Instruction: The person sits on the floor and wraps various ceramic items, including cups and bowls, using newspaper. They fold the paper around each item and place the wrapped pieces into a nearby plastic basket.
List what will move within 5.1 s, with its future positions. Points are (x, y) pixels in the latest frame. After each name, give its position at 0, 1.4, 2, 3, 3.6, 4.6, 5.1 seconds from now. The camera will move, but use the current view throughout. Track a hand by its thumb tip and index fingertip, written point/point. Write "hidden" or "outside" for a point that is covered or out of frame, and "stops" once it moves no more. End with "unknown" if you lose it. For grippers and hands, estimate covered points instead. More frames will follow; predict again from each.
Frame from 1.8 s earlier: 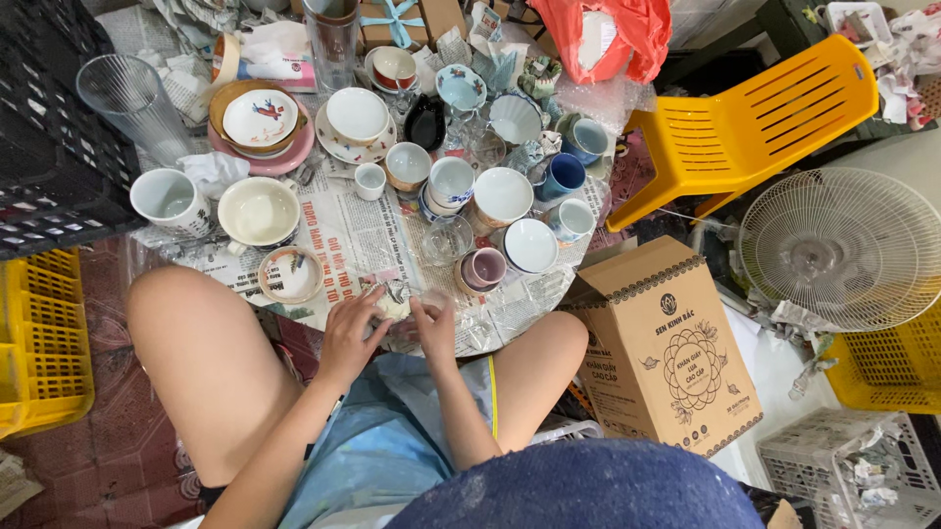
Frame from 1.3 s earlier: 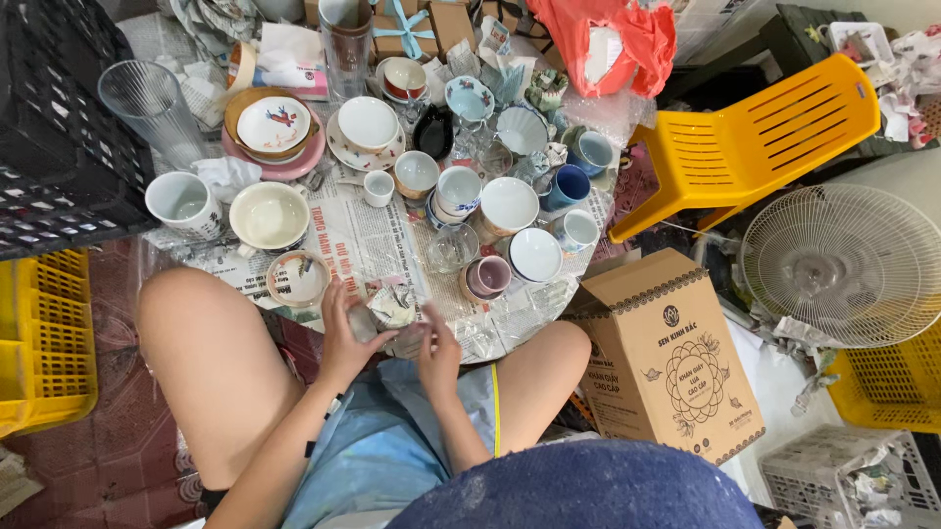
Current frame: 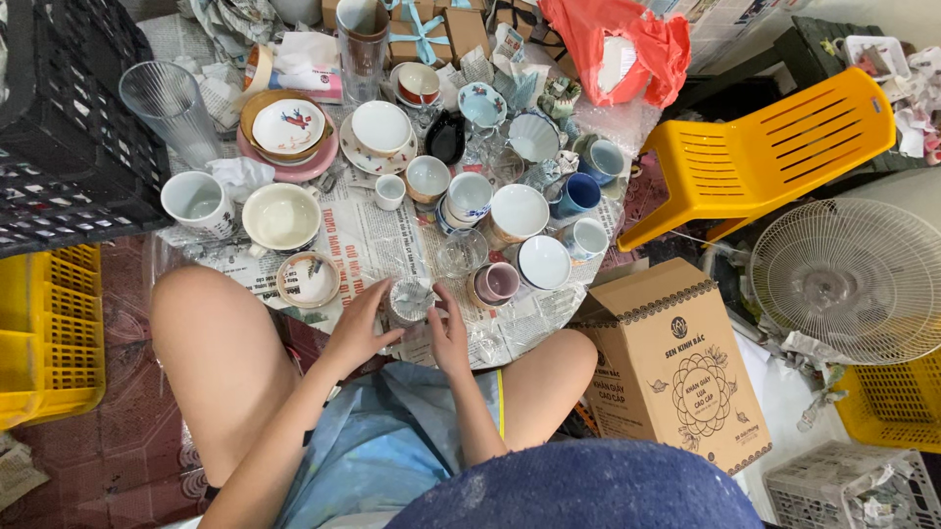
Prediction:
small paper-wrapped cup: (409, 303) (377, 291) (377, 291) (409, 302) (406, 308) (428, 318) (451, 297)
small newspaper scrap: hidden (614, 477) (621, 434) (420, 299) (407, 306) (435, 315) (464, 301)
left hand: (400, 331)/(388, 278) (585, 497)/(608, 456) (590, 467)/(598, 438) (400, 327)/(385, 280) (411, 333)/(398, 283) (421, 349)/(421, 298) (442, 337)/(414, 273)
right hand: (430, 310)/(440, 285) (621, 490)/(615, 491) (654, 468)/(659, 487) (435, 304)/(441, 281) (408, 328)/(413, 306) (417, 324)/(432, 294) (433, 320)/(471, 271)

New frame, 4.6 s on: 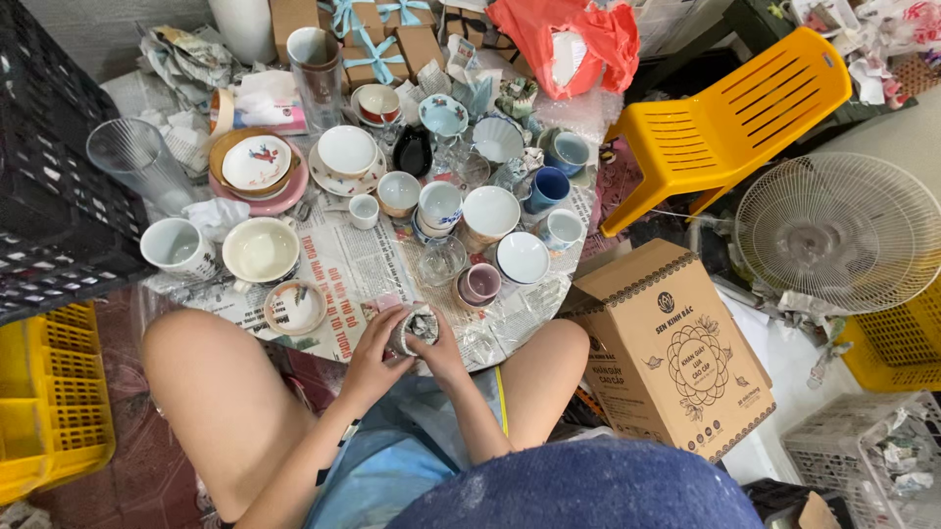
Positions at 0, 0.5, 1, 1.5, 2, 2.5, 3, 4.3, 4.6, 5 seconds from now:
small paper-wrapped cup: (416, 329) (432, 307) (408, 272) (527, 140) (502, 106) (485, 91) stops
small newspaper scrap: (422, 325) (446, 307) (419, 269) (535, 142) (502, 99) hidden hidden hidden hidden hidden
wide cream mug: (260, 250) (260, 250) (260, 250) (260, 250) (260, 250) (260, 250) (265, 245) (344, 303) (362, 329) (367, 300)
roll of clear tape: (294, 307) (294, 307) (294, 307) (294, 307) (294, 307) (294, 307) (294, 307) (408, 292) (349, 262) (295, 246)
left hand: (411, 360)/(404, 310) (428, 344)/(393, 286) (360, 303)/(356, 289) (426, 219)/(420, 199) (428, 184)/(419, 156) (405, 203)/(399, 182) (298, 288)/(285, 272) (353, 340)/(334, 330) (370, 337)/(353, 318) (318, 285)/(307, 273)
right hand: (406, 336)/(418, 305) (418, 329)/(449, 277) (398, 291)/(422, 235) (508, 152)/(555, 122) (491, 119)/(507, 89) (491, 125)/(501, 104) (395, 296)/(399, 293) (410, 324)/(419, 311) (355, 291)/(365, 274) (353, 297)/(342, 271)

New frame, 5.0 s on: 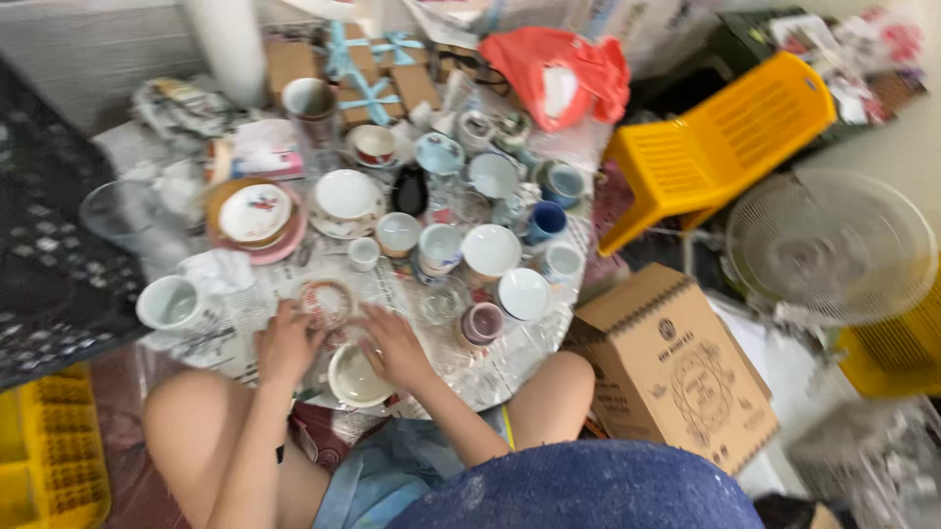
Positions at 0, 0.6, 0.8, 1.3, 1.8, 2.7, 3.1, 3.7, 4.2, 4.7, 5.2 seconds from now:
wide cream mug: (360, 375) (360, 375) (360, 375) (360, 375) (360, 375) (360, 375) (360, 375) (360, 375) (371, 336) (368, 332) (379, 343)
newspaper sheet with green panel and red headline: hidden hidden hidden outside (587, 478) (416, 386) (409, 384) (403, 420) (405, 414) (408, 417) (358, 366)
left hand: (324, 331)/(313, 318) (451, 361)/(449, 337) (548, 425)/(547, 414) outside (599, 525)/(634, 476) (381, 373)/(398, 368) (373, 376)/(396, 375) (367, 412)/(361, 399) (386, 358)/(370, 321) (388, 362)/(365, 308) (397, 377)/(373, 315)
right hand: (360, 347)/(351, 320) (426, 380)/(431, 351) (570, 459)/(571, 444) outside (623, 508)/(623, 504) (423, 414)/(428, 388) (402, 447)/(400, 428) (456, 359)/(466, 363) (458, 364)/(467, 359) (460, 371)/(468, 367) (451, 348)/(456, 346)

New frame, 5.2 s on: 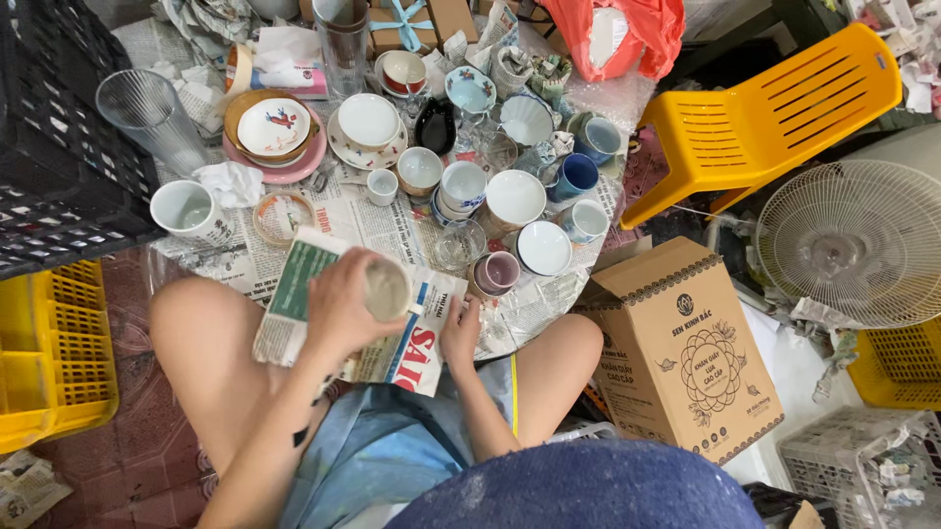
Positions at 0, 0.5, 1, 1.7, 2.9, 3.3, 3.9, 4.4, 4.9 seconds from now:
newspaper sheet with green panel and red headline: (360, 313) (368, 304) (368, 314) (334, 320) stops
newspaper piece with pale blue print: hidden hidden hidden hidden (546, 432) (460, 301) (451, 354) (658, 523) hidden
left hand: (398, 322)/(374, 257) (411, 322)/(383, 264) (405, 330)/(336, 267) (569, 424)/(594, 399) (566, 406)/(579, 379) (468, 311)/(447, 293) (428, 314)/(425, 298) (571, 404)/(570, 396) (569, 427)/(569, 419)
right hand: (455, 298)/(460, 296) (457, 304)/(463, 299) (449, 310)/(462, 300) (524, 498)/(527, 488) (606, 371)/(616, 367) (478, 344)/(494, 308) (492, 345)/(493, 328) (669, 503)/(699, 506) (535, 469)/(547, 459)

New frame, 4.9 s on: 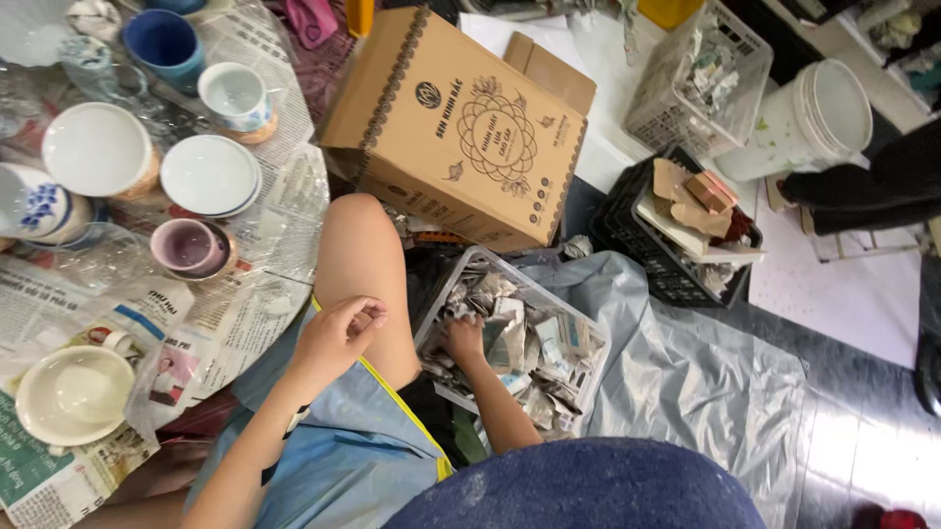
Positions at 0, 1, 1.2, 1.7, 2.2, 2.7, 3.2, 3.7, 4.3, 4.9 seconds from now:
crumpled black-and-white newspaper piece: hidden (273, 317) (233, 346) (171, 364) (177, 401) (94, 435) (14, 402) (79, 369) (67, 370) (74, 365)
left hand: (381, 321)/(380, 312) (272, 365)/(241, 319) (214, 371)/(198, 367) (106, 378)/(127, 354) (133, 391)/(125, 382) outside (44, 419)/(22, 403) (96, 394)/(104, 382) (96, 403)/(87, 405) (100, 387)/(111, 386)
right hand: (439, 338)/(445, 321) (312, 240)/(269, 262) (283, 254)/(231, 277) (177, 366)/(181, 318) (199, 344)/(195, 332) (150, 347)/(149, 313) (12, 357)/outside (165, 336)/(118, 312) (136, 393)/(123, 389) (103, 392)/(70, 377)

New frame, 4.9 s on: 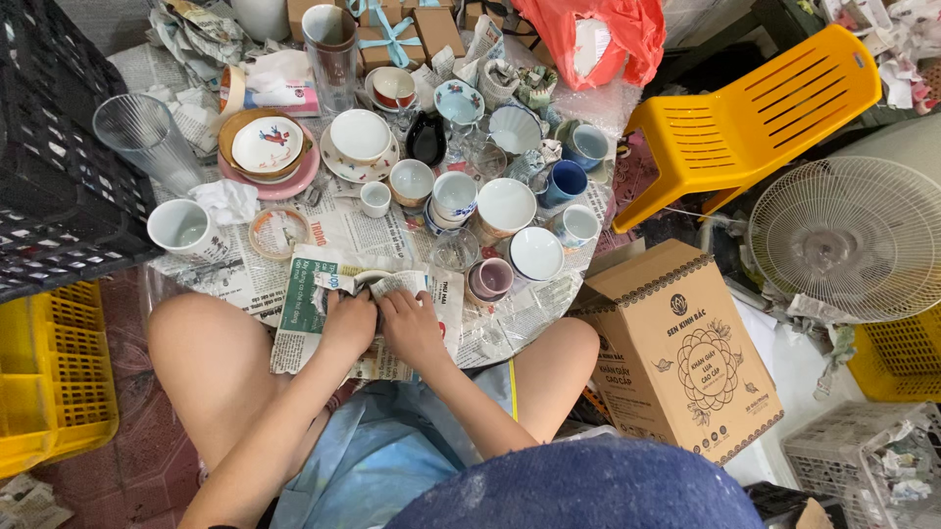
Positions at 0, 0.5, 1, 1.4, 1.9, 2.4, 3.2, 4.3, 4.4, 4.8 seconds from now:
left hand: (364, 314)/(365, 318) (355, 321)/(359, 305) (353, 315)/(354, 289) (348, 310)/(339, 299) (345, 320)/(338, 289) (344, 338)/(348, 320) (379, 330)/(375, 330) (396, 342)/(393, 322) (388, 337)/(385, 317) (343, 323)/(335, 293)
right hand: (387, 321)/(382, 301) (386, 324)/(379, 300) (392, 324)/(389, 304) (407, 328)/(411, 296) (416, 332)/(416, 297) (393, 323)/(391, 307) (400, 330)/(389, 309) (397, 312)/(382, 293) (396, 316)/(384, 296) (404, 320)/(411, 292)

